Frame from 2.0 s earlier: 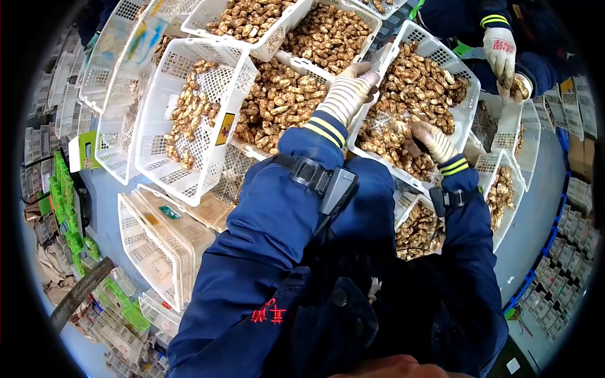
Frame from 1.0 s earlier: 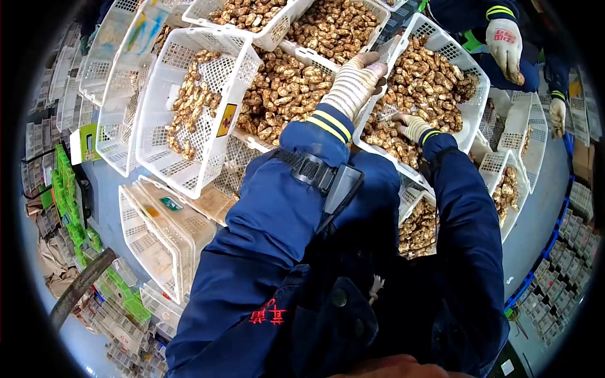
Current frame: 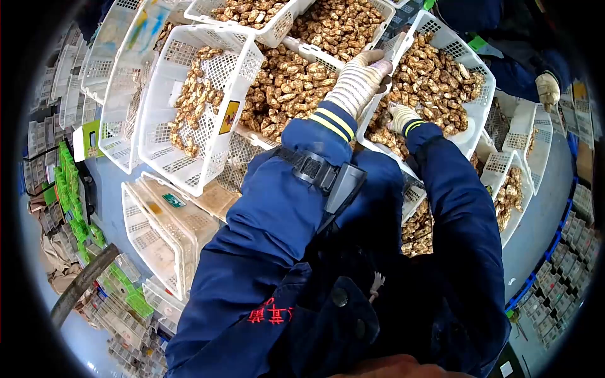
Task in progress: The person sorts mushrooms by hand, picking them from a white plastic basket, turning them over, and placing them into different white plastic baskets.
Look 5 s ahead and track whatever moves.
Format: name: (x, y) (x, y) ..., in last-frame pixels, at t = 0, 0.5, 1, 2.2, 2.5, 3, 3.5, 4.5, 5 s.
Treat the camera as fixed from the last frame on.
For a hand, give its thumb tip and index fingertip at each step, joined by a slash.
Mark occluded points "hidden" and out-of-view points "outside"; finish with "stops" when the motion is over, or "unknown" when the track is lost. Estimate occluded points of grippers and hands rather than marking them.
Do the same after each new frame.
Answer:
left hand: (391, 65)/(386, 58) (391, 66)/(385, 57) (392, 65)/(387, 57) (394, 68)/(389, 60) (392, 64)/(386, 56) (389, 63)/(381, 55) (338, 34)/(319, 33) (359, 42)/(342, 35) (370, 46)/(355, 39)
right hand: (387, 125)/(392, 114) (379, 131)/(387, 112) (388, 134)/(386, 128) (377, 131)/(377, 119) (389, 129)/(382, 109) (431, 95)/(413, 89) (400, 56)/(392, 53) (392, 110)/(390, 106) (393, 99)/(391, 93)

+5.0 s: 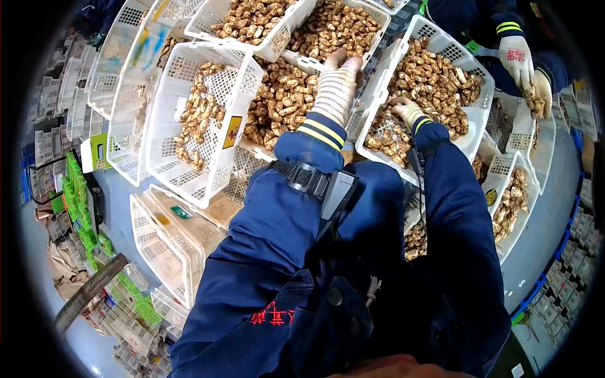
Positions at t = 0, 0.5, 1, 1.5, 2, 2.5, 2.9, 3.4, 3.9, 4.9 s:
brown and cream mushroom: hidden hidden hidden hidden hidden hidden hidden (400, 127) (453, 205) hidden
left hand: (360, 58)/(347, 52) (365, 62)/(358, 55) (369, 64)/(364, 59) (394, 82)/(395, 81) (389, 71)/(380, 68) (384, 77)/(366, 62) (376, 69)/(363, 60) stops
right hand: (392, 107)/(390, 101) (384, 109)/(392, 96) (381, 113)/(383, 107) (397, 98)/(392, 96) (396, 142)/(393, 137) (381, 136)/(387, 118) (382, 143)/(383, 137) (404, 132)/(393, 124) (454, 223)/(450, 214) (373, 144)/(379, 135)

